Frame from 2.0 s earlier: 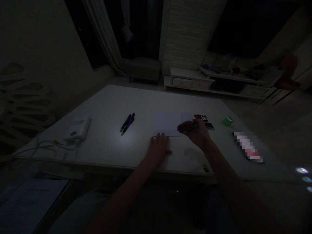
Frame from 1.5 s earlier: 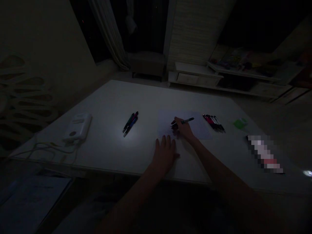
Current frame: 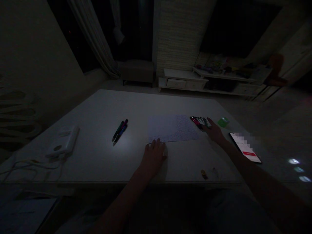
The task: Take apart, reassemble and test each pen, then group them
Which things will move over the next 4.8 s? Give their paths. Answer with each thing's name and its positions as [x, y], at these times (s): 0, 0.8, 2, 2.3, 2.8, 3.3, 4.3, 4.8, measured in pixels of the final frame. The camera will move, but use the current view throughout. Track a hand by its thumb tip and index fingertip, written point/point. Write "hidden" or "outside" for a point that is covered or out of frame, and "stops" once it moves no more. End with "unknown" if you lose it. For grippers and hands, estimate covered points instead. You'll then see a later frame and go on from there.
green pen barrel: [117, 131] [117, 132] [171, 149] [169, 148] [169, 147] [168, 148] [163, 148] [150, 149]
left hand: [163, 156]/[164, 145] [115, 138]/[113, 140] [168, 151]/[171, 149] [167, 151]/[169, 150] [167, 150]/[168, 149] [167, 151]/[168, 150] [166, 150]/[166, 149] [154, 150]/[154, 151]
right hand: [202, 126]/[206, 119] [212, 125]/[211, 124] [178, 146]/[177, 157] [179, 145]/[177, 153] [178, 145]/[176, 150] [178, 145]/[176, 151] [178, 149]/[178, 147] [180, 145]/[180, 144]

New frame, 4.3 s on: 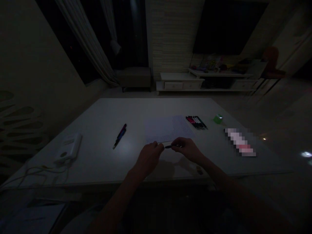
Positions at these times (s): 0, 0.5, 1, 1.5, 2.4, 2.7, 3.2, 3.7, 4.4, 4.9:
green pen barrel: [159, 148] [148, 150] [149, 152] [157, 156] [162, 157] [163, 157] [163, 156] [160, 154] [164, 156] [156, 154]
thin pen ink refill: hidden [160, 147] [159, 150] [166, 156] [175, 150] [175, 150] [172, 149] [175, 151] [170, 154] [164, 151]
left hand: [162, 150]/[162, 149] [151, 150]/[151, 152] [151, 153]/[151, 154] [160, 158]/[161, 159] [155, 155]/[159, 150] [135, 157]/[137, 153] [169, 160]/[170, 155] [162, 154]/[163, 152] [167, 157]/[170, 155] [158, 154]/[160, 154]
right hand: [173, 147]/[173, 146] [177, 144]/[177, 144] [175, 147]/[175, 147] [172, 157]/[172, 157] [199, 146]/[197, 144] [208, 150]/[208, 143] [179, 151]/[179, 150] [183, 150]/[181, 152] [175, 153]/[172, 149] [175, 149]/[174, 148]

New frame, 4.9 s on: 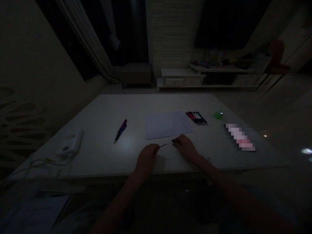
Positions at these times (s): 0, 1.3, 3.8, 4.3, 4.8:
green pen barrel: [156, 149] [155, 150] [138, 153] [141, 152] [148, 150]
thin pen ink refill: [163, 146] [163, 146] [149, 144] [150, 145] [157, 144]
left hand: [158, 149]/[159, 149] [157, 150]/[159, 149] [144, 150]/[145, 150] [146, 151]/[147, 151] [153, 150]/[154, 150]

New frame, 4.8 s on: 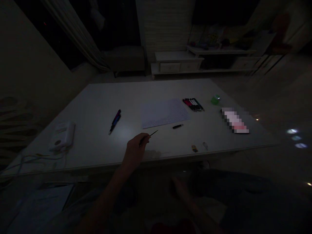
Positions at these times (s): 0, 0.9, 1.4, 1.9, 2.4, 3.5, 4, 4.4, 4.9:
green pen barrel: [144, 139] [157, 128] [158, 130] [153, 129] [156, 130] [163, 133] [164, 131] [163, 129] [165, 132]
dark pen grip with metal tip: [178, 126] hidden hidden [178, 126] [177, 123] [171, 132] [171, 130] [170, 128] [170, 131]
thin pen ink refill: [154, 133] [166, 123] [165, 124] [163, 123] [164, 127] hidden hidden hidden hidden
left hand: [149, 138]/[150, 138] [161, 127]/[163, 126] [163, 128]/[165, 128] [157, 128]/[159, 128] [159, 130]/[161, 130] [164, 137]/[166, 132] [165, 134]/[166, 130] [164, 134]/[165, 129] [165, 136]/[167, 132]
right hand: [173, 171]/[172, 184] [176, 119]/[169, 122] [170, 124]/[163, 127] [178, 126]/[178, 125] [177, 124]/[177, 124] [168, 131]/[169, 135] [172, 125]/[175, 135] stops

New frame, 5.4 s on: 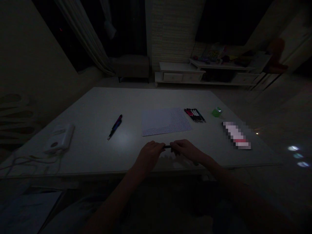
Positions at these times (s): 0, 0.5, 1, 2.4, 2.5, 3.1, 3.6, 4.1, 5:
green pen barrel: [164, 147] [163, 145] [160, 145] [184, 118] [182, 117] [178, 116] [167, 120] [169, 121] [194, 112]
left hand: [165, 150]/[166, 147] [163, 149]/[164, 145] [158, 144]/[160, 141] [159, 152]/[158, 140] [159, 152]/[157, 140] [160, 149]/[159, 140] stops
right hand: [171, 144]/[174, 153] [168, 142]/[170, 149] [166, 152]/[164, 151] [192, 106]/[186, 114] [190, 107]/[184, 114] [185, 106]/[176, 112] [159, 120]/[158, 122] [160, 125]/[160, 127] [189, 116]/[192, 108]

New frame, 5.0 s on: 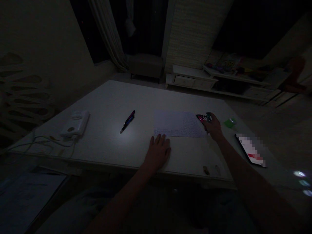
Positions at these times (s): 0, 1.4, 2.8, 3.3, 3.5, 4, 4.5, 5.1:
blue pen barrel: [128, 124] hidden [176, 140] [175, 139] [174, 140] [174, 141] [159, 139] [164, 144]
right hand: [202, 121]/[207, 114] [196, 137]/[191, 137] [183, 140]/[182, 143] [183, 139]/[182, 140] [182, 140]/[182, 142] [182, 139]/[179, 143] [188, 139]/[187, 137] [178, 145]/[177, 144]

